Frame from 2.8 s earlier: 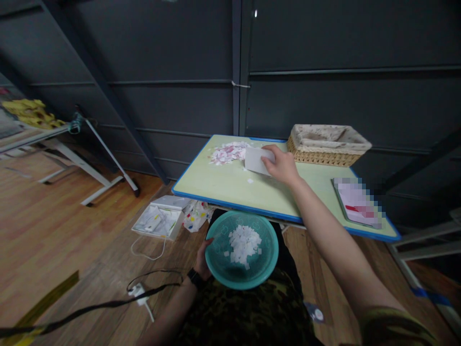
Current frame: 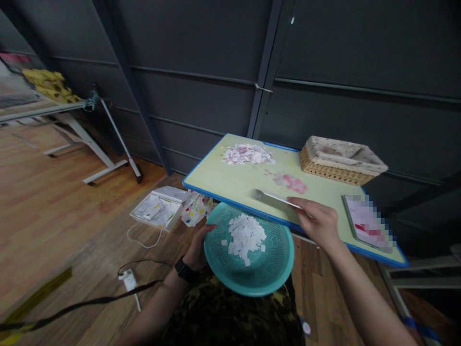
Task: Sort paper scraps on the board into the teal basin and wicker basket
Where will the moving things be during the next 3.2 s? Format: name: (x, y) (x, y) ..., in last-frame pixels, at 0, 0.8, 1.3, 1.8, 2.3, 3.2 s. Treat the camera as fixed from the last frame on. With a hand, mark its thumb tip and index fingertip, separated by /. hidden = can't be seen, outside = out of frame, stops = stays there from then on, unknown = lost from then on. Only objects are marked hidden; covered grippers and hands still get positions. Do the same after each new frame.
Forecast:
white scraper card: (278, 199) (274, 211) (280, 212) (272, 211) (275, 182) (259, 172)
small white paper scrap: (260, 184) (260, 184) (260, 184) (245, 206) hidden hidden
left hand: (215, 227)/(220, 228) (214, 227)/(221, 226) (215, 228)/(220, 228) (213, 226)/(218, 227) (220, 232)/(225, 234) (223, 241)/(230, 240)
right hand: (298, 208)/(288, 203) (288, 217)/(279, 214) (287, 217)/(282, 216) (283, 215)/(277, 214) (279, 194)/(275, 184) (264, 182)/(260, 179)

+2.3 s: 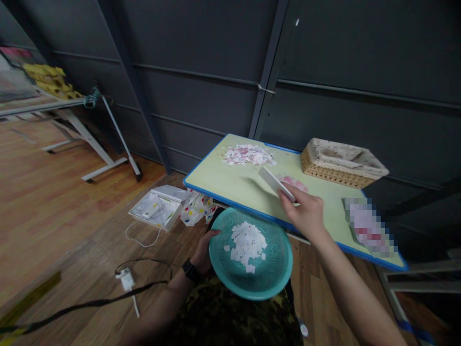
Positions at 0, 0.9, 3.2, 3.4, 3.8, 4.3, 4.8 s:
white scraper card: (276, 184) (260, 172) (241, 159) (241, 159) (244, 158) (248, 162) (253, 160)
right hand: (280, 195)/(276, 185) (265, 183)/(261, 180) (248, 162)/(249, 165) (248, 161)/(249, 165) (250, 161)/(251, 166) (254, 162)/(255, 167) (258, 160)/(259, 165)

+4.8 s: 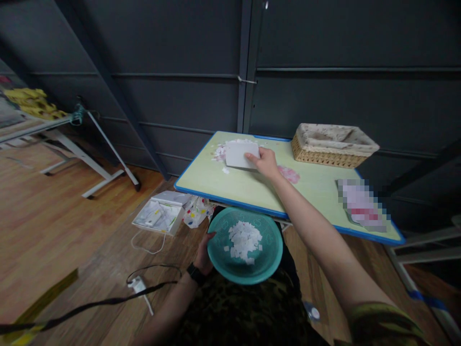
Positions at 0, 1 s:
teal plastic basin: (245, 245) (221, 226)
left hand: (217, 235)/(220, 235) (193, 219)/(197, 215)

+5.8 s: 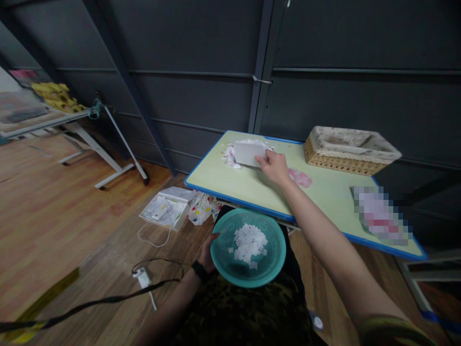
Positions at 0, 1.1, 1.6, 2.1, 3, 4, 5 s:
white scraper card: (249, 155) (258, 154) (256, 152) (267, 154) (259, 154) (280, 167) (271, 158)
few white paper scraps: hidden hidden hidden (249, 169) (252, 181) stops
right hand: (257, 158)/(260, 162) (268, 154)/(267, 157) (267, 153)/(266, 149) (276, 155)/(277, 152) (267, 155)/(268, 154) (289, 169)/(291, 168) (278, 160)/(279, 156)

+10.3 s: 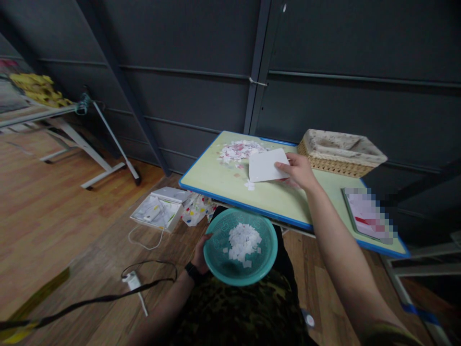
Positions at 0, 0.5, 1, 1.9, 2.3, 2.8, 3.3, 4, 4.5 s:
white scraper card: (268, 165) (268, 165) (267, 169) (263, 167) (269, 168) (270, 175) (262, 185) (270, 183) (274, 176)
few white paper scraps: (250, 185) (250, 185) (250, 185) (250, 185) (250, 185) (250, 185) (253, 202) stops
left hand: (213, 237)/(216, 237) (213, 237)/(216, 236) (214, 237)/(217, 236) (215, 237)/(216, 239) (215, 237)/(216, 238) (208, 226)/(212, 225) stops
right hand: (275, 166)/(275, 163) (277, 166)/(277, 162) (275, 169)/(275, 165) (271, 168)/(272, 165) (276, 171)/(278, 167) (280, 185)/(281, 180) (274, 195)/(269, 188) (283, 190)/(276, 183) (283, 184)/(284, 178)

